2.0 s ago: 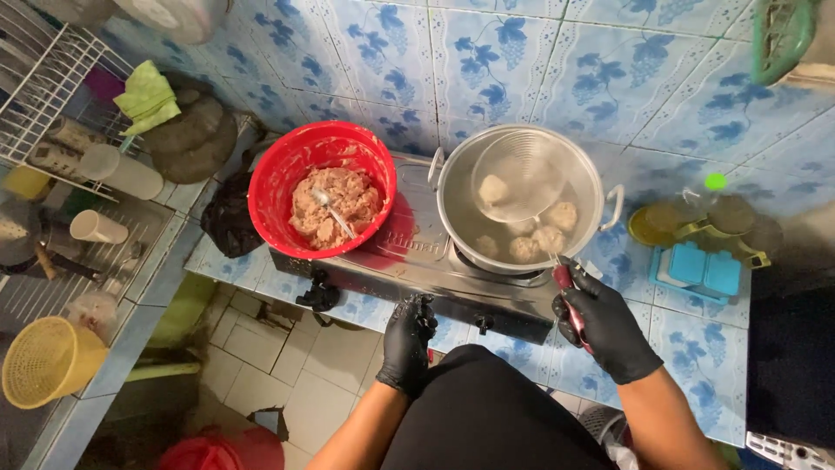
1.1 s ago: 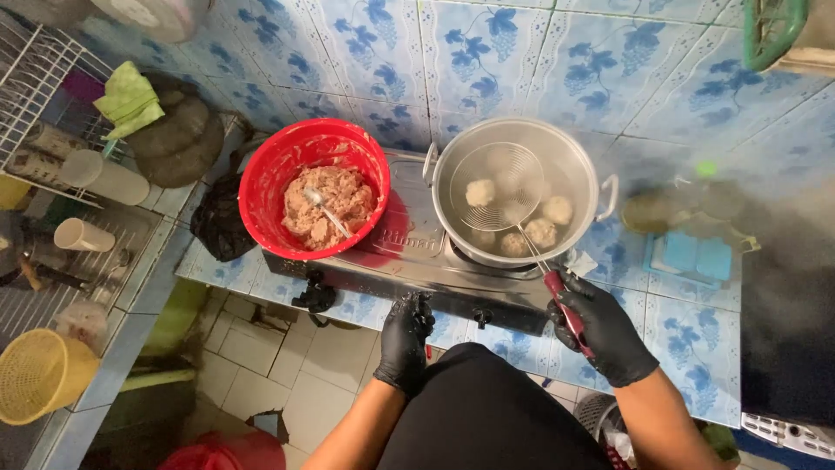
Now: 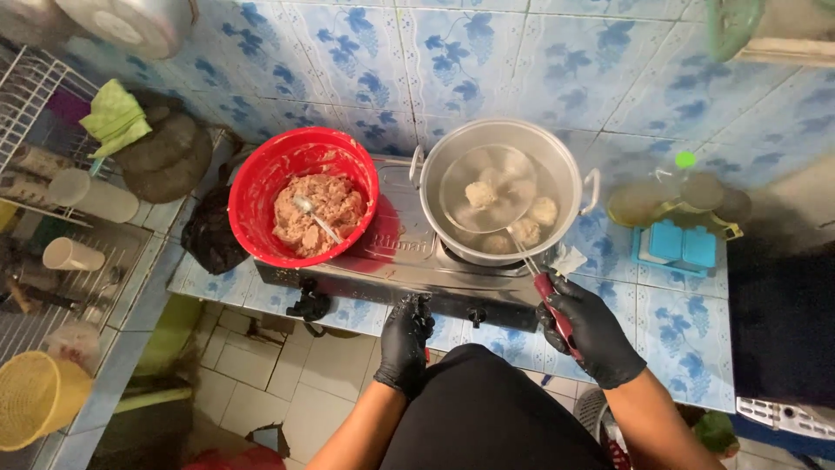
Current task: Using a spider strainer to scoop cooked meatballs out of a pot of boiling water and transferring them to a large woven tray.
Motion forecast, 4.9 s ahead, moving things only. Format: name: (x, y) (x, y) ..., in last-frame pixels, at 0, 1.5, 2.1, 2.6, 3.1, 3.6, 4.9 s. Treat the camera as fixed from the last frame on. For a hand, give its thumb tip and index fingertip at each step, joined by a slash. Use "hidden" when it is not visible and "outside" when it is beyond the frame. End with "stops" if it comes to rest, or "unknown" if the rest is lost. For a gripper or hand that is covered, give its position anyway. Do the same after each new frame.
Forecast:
wire spider strainer with red handle: (497, 205) (498, 260) (513, 296) (674, 415) outside outside outside
cooked meatball: (480, 195) (484, 245) (499, 273) (670, 386) outside outside outside
left hand: (417, 303)/(425, 302) (416, 330)/(425, 334) (426, 350)/(436, 356) (524, 399)/(533, 410) outside outside outside
right hand: (548, 300)/(543, 277) (517, 395)/(521, 359) (516, 436)/(523, 401) outside outside outside outside

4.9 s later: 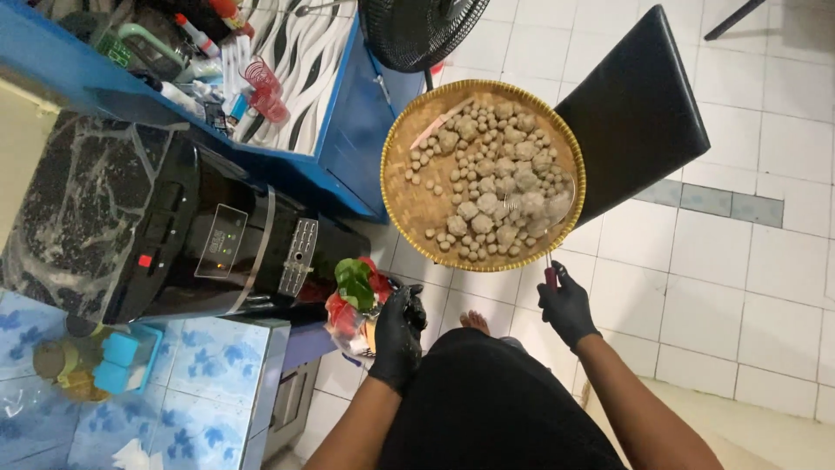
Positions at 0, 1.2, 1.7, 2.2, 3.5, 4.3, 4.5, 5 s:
wire spider strainer with red handle: (545, 215) (532, 173) (476, 178) (544, 171) (564, 180) (563, 184) (565, 188) (560, 178)
left hand: (407, 289)/(418, 288) (406, 282)/(414, 281) (408, 288)/(413, 289) (411, 282)/(418, 282) (417, 279)/(426, 276) (419, 292)/(427, 286) stops
right hand: (540, 284)/(550, 264) (542, 246)/(549, 225) (508, 246)/(508, 235) (552, 248)/(557, 224) (575, 260)/(578, 234) (576, 268)/(581, 239) (577, 269)/(581, 242) (566, 253)/(573, 231)

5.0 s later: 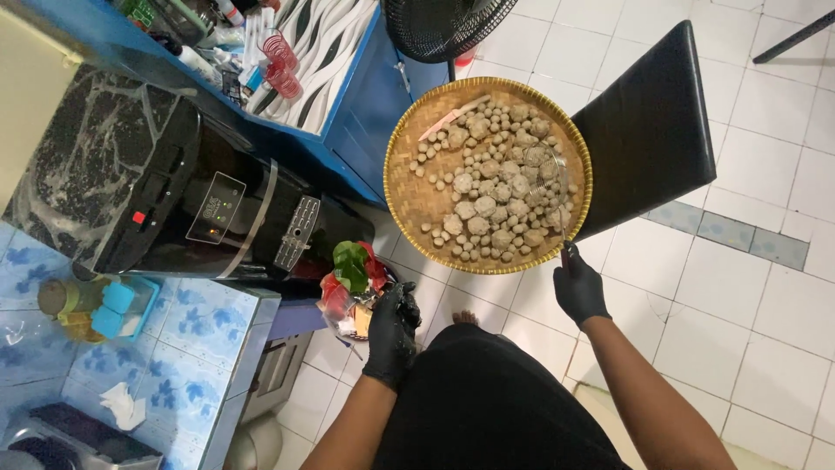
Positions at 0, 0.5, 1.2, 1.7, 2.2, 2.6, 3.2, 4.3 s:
wire spider strainer with red handle: (557, 189) (538, 180) (526, 185) (507, 199) (499, 206) (494, 204) (509, 201) (429, 212)
left hand: (399, 287)/(409, 284) (397, 284)/(408, 281) (398, 281)/(409, 278) (400, 284)/(410, 280) (399, 284)/(410, 281) (399, 286)/(410, 281) (395, 287)/(407, 282) (365, 328)/(375, 321)
right hand: (552, 266)/(564, 245) (547, 271)/(553, 242) (544, 277)/(546, 244) (536, 290)/(537, 260) (532, 297)/(530, 264) (531, 294)/(529, 260) (540, 296)/(541, 262) (479, 305)/(481, 275)

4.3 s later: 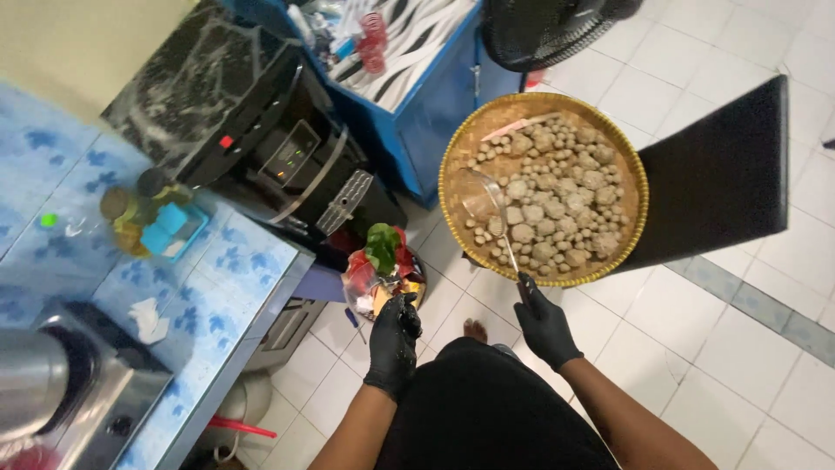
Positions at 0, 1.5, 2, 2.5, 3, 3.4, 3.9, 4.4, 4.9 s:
wire spider strainer with red handle: (488, 205) outside outside outside outside outside outside outside outside
left hand: (402, 299)/(412, 295) outside outside outside outside outside outside outside outside
right hand: (516, 305)/(523, 277) (58, 455)/(38, 425) outside outside outside outside outside outside outside

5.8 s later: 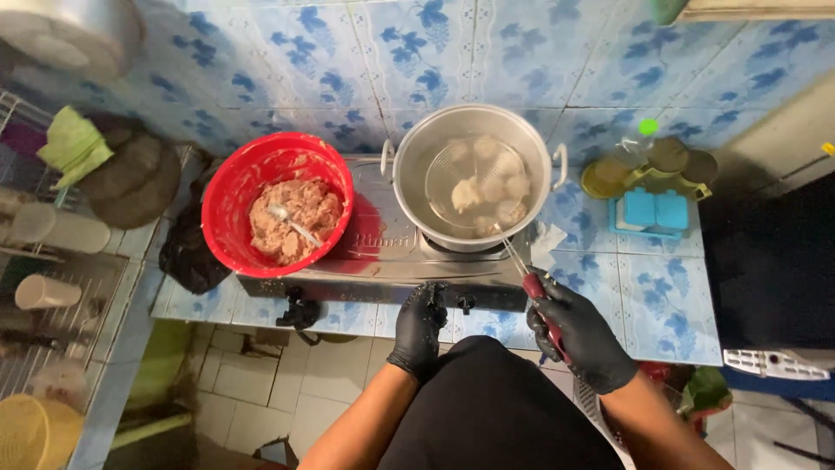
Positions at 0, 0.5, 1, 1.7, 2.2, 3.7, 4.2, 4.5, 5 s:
wire spider strainer with red handle: (484, 201) (476, 211) (477, 229) (547, 307) (736, 462) outside outside outside outside
cooked meatball: (466, 195) (466, 206) (469, 220) (533, 291) (724, 434) outside outside outside outside
left hand: (433, 286)/(439, 290) (426, 284)/(421, 299) (427, 298)/(419, 311) (480, 341)/(493, 350) (610, 436)/(617, 450) outside outside outside outside
right hand: (534, 302)/(527, 275) (524, 322)/(515, 289) (516, 357)/(512, 318) (545, 461)/(553, 419) outside outside outside outside outside

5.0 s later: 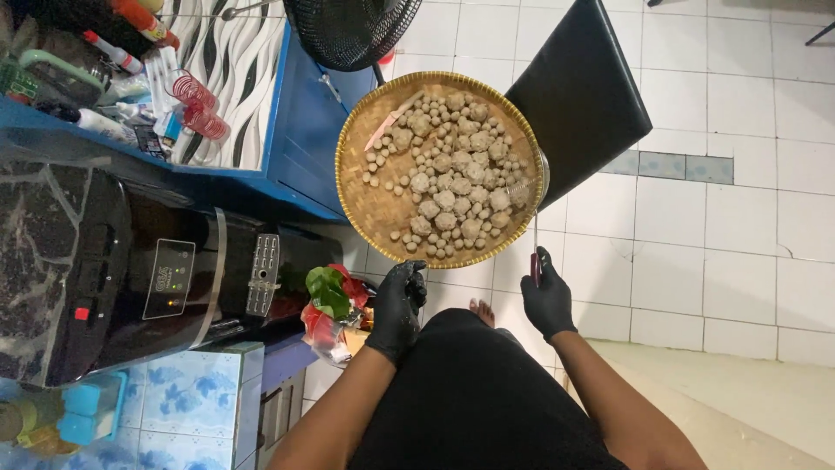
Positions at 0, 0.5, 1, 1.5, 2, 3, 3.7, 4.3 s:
wire spider strainer with red handle: (536, 193) (534, 196) (546, 172) (438, 184) (268, 335) outside outside outside
left hand: (417, 263)/(423, 265) (420, 259)/(426, 267) (425, 262)/(427, 272) (410, 313)/(417, 309) (320, 449)/(332, 433) outside outside outside
right hand: (524, 274)/(542, 250) (526, 280)/(540, 252) (533, 273)/(547, 250) (518, 278)/(505, 266) (395, 382)/(380, 374) outside outside outside

